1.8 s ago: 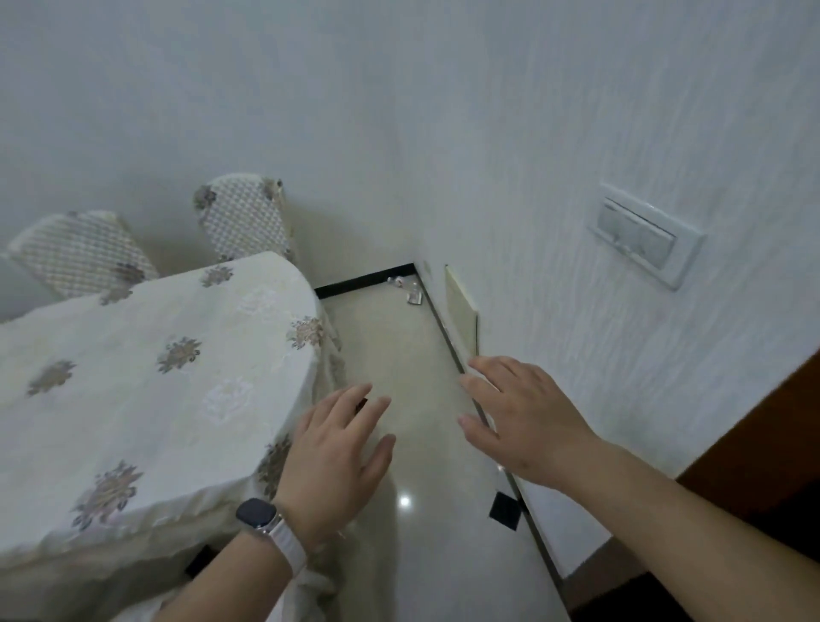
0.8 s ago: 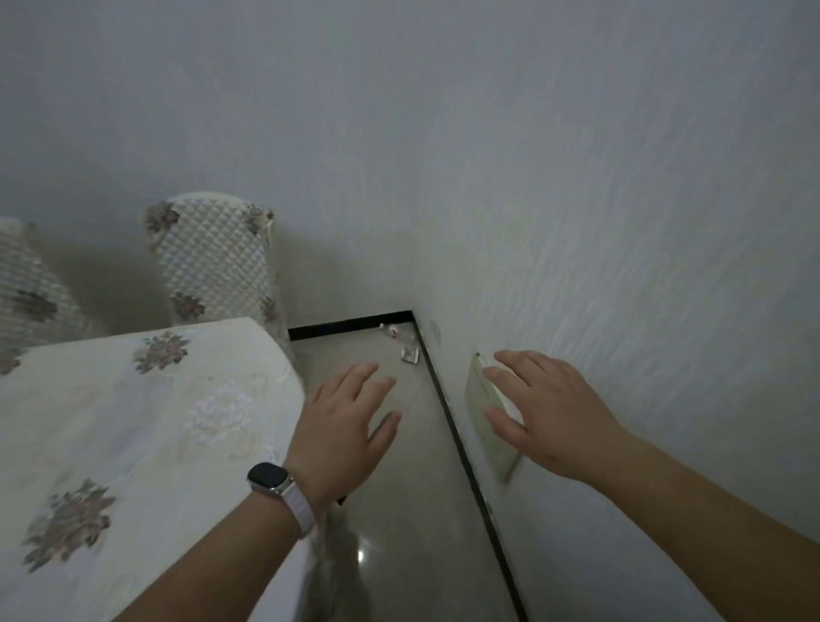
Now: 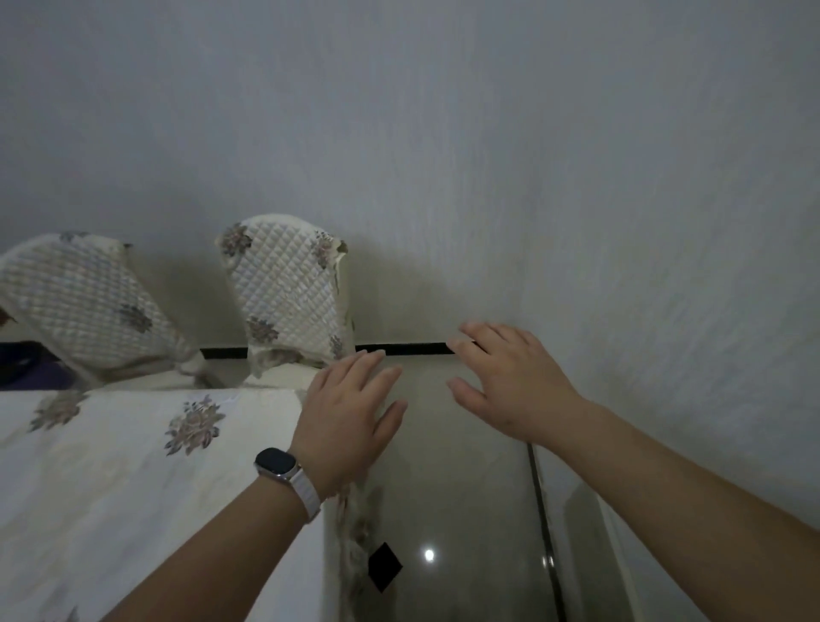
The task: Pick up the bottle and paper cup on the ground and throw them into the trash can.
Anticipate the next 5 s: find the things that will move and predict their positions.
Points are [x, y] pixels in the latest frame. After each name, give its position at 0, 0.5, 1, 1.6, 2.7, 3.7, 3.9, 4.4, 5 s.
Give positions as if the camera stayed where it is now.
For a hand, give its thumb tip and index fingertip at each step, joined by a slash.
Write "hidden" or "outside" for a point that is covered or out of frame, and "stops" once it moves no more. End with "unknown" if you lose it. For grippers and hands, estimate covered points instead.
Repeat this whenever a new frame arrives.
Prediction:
clear plastic bottle with red and white label: [489, 365] [489, 365] [489, 365] [489, 365] [487, 361] [483, 372] [475, 352] [437, 257] [371, 139]
flattened patterned paper cup: [502, 397] [502, 397] [502, 397] [502, 397] [502, 398] [461, 385] [453, 369] [419, 290] [347, 173]
left hand: [397, 402]/[390, 376] [441, 299]/[437, 289] [461, 229]/[462, 227] [468, 296]/[464, 299] [496, 393]/[489, 394] [458, 379]/[450, 376] [450, 366]/[445, 362] [415, 291]/[411, 289] [340, 177]/[332, 174]
right hand: [455, 380]/[459, 349] [486, 297]/[490, 282] [489, 230]/[497, 227] [488, 299]/[494, 299] [493, 374]/[501, 364] [486, 378]/[496, 374] [478, 361]/[486, 359] [443, 273]/[447, 260] [374, 158]/[383, 142]

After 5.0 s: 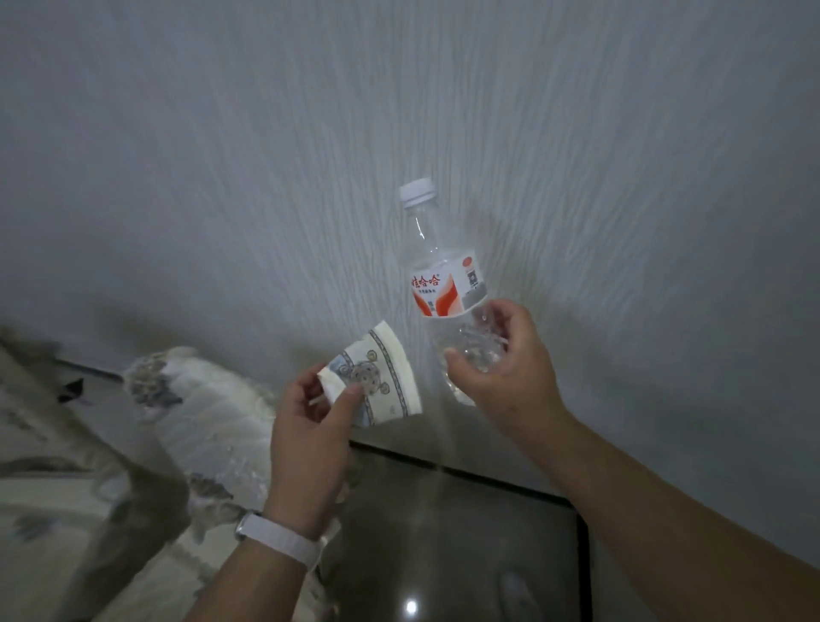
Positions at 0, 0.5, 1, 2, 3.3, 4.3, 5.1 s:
clear plastic bottle with red and white label: [448, 289] [392, 225] outside hidden hidden hidden hidden
flattened patterned paper cup: [373, 378] [337, 312] outside hidden hidden hidden hidden
left hand: [353, 385]/[337, 365] [301, 338]/[279, 323] outside unknown
right hand: [446, 356]/[478, 309] [407, 285]/[412, 235] [69, 619]/[25, 515] unknown

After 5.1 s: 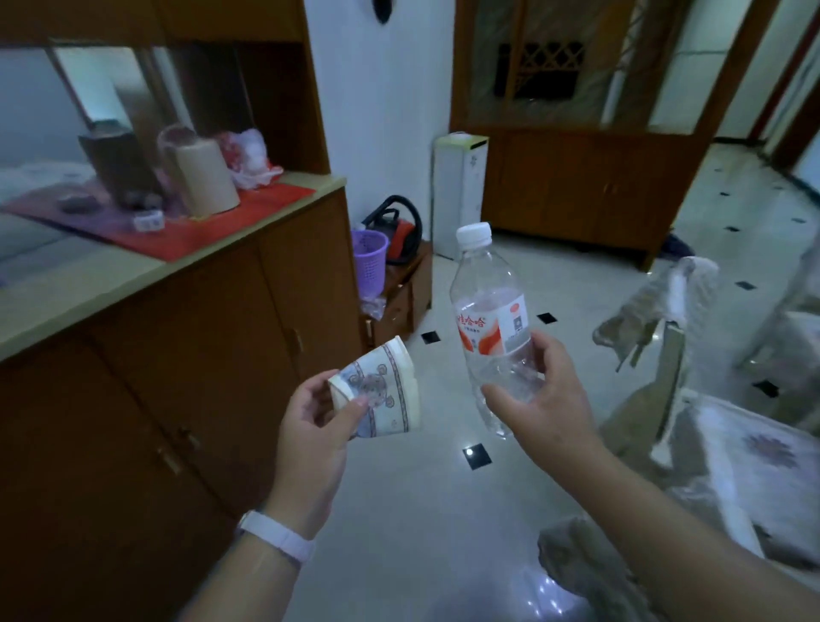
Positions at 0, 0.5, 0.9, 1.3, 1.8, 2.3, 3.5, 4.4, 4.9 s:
clear plastic bottle with red and white label: [493, 327] [486, 284] [518, 236] [567, 190] [584, 165] [605, 145] [722, 125] outside outside
flattened patterned paper cup: [378, 391] [405, 319] [450, 258] [496, 215] [530, 189] [564, 160] [683, 138] [782, 136] outside
left hand: [365, 398]/[348, 376] [390, 321]/[383, 306] [440, 257]/[436, 246] [486, 213]/[482, 205] [522, 187]/[520, 182] [558, 158]/[557, 154] [677, 137]/[678, 134] [777, 132]/[781, 130] outside
right hand: [482, 385]/[508, 335] [469, 328]/[492, 298] [502, 264]/[524, 244] [551, 210]/[569, 201] [569, 184]/[587, 169] [590, 161]/[608, 148] [706, 139]/[719, 127] [809, 135]/outside outside

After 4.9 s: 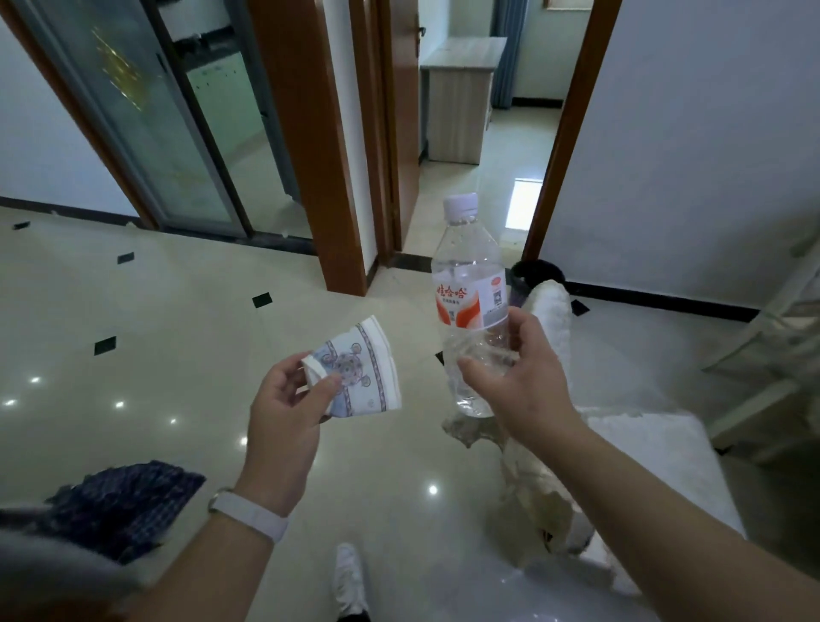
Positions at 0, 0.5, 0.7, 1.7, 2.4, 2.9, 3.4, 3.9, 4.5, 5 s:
clear plastic bottle with red and white label: [470, 304] [406, 182] [428, 164] [577, 123] [606, 132] [597, 166] [574, 226] [550, 264] [554, 258] [554, 258]
flattened patterned paper cup: [355, 371] [340, 221] [367, 201] [518, 137] [563, 144] [565, 167] [545, 233] [535, 272] hidden hidden
left hand: [335, 376]/[318, 354] [324, 218]/[321, 206] [355, 198]/[352, 187] [509, 131]/[508, 125] [559, 138]/[557, 138] [561, 161]/[555, 164] [542, 229]/[537, 229] [532, 267]/[526, 267] [556, 230]/[556, 229] [601, 167]/[606, 167]
right hand: [454, 359]/[485, 311] [395, 229]/[429, 200] [418, 210]/[448, 183] [559, 152]/[584, 140] [589, 149]/[609, 146] [587, 175]/[600, 172] [566, 233]/[577, 229] [548, 270]/[557, 271] [571, 238]/[577, 241] [618, 173]/[629, 179]

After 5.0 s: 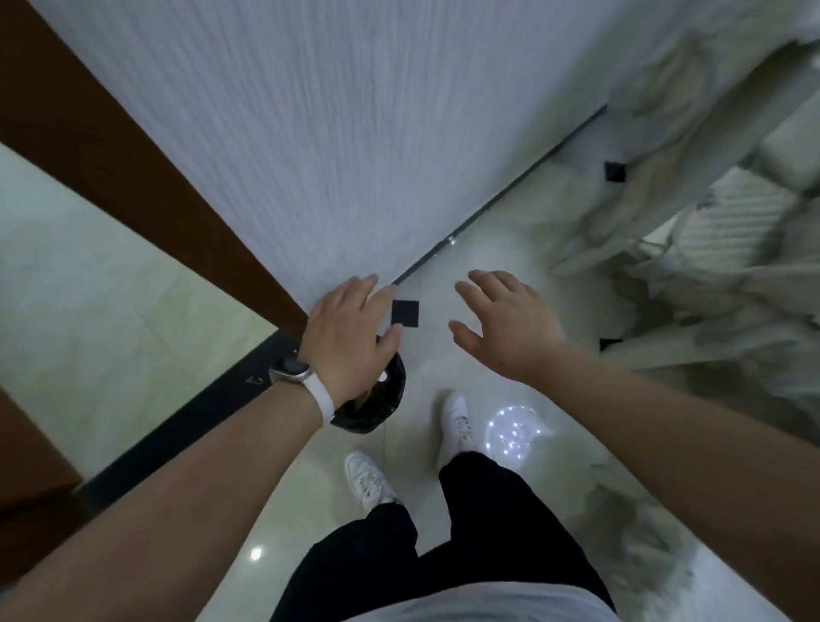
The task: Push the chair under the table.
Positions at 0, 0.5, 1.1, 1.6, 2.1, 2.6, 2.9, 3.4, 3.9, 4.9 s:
dining chair with quilted floral cover: [705, 192] [705, 192] [705, 192] [705, 192] [705, 192] outside outside [812, 36] outside outside
left hand: [396, 322]/[388, 285] [608, 184]/[586, 145] outside outside outside outside outside outside outside outside
right hand: [456, 323]/[467, 293] [688, 196]/[689, 156] outside outside outside outside outside outside outside outside

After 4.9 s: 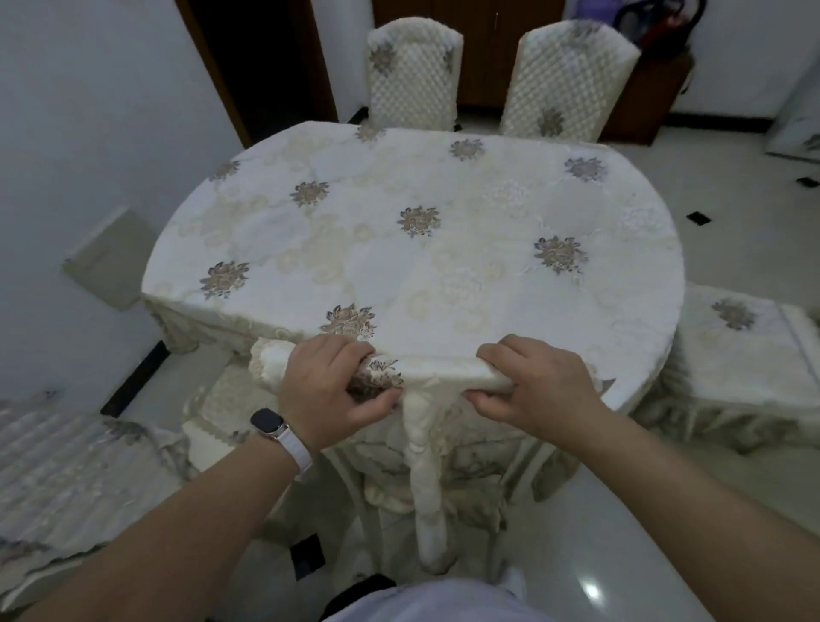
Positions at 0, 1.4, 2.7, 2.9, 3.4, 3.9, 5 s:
dining chair with quilted floral cover: [423, 417] [391, 409] [398, 411] [398, 410] [378, 402] [408, 407] [385, 420]
left hand: [394, 379]/[365, 351] [325, 359]/[313, 333] [346, 370]/[328, 349] [344, 372]/[330, 344] [325, 368]/[318, 341] [360, 383]/[354, 357] [329, 393]/[339, 363]
right hand: [468, 388]/[482, 362] [420, 388]/[452, 373] [445, 391]/[476, 377] [445, 389]/[476, 375] [419, 393]/[447, 386] [451, 413]/[474, 399] [396, 412]/[407, 381]

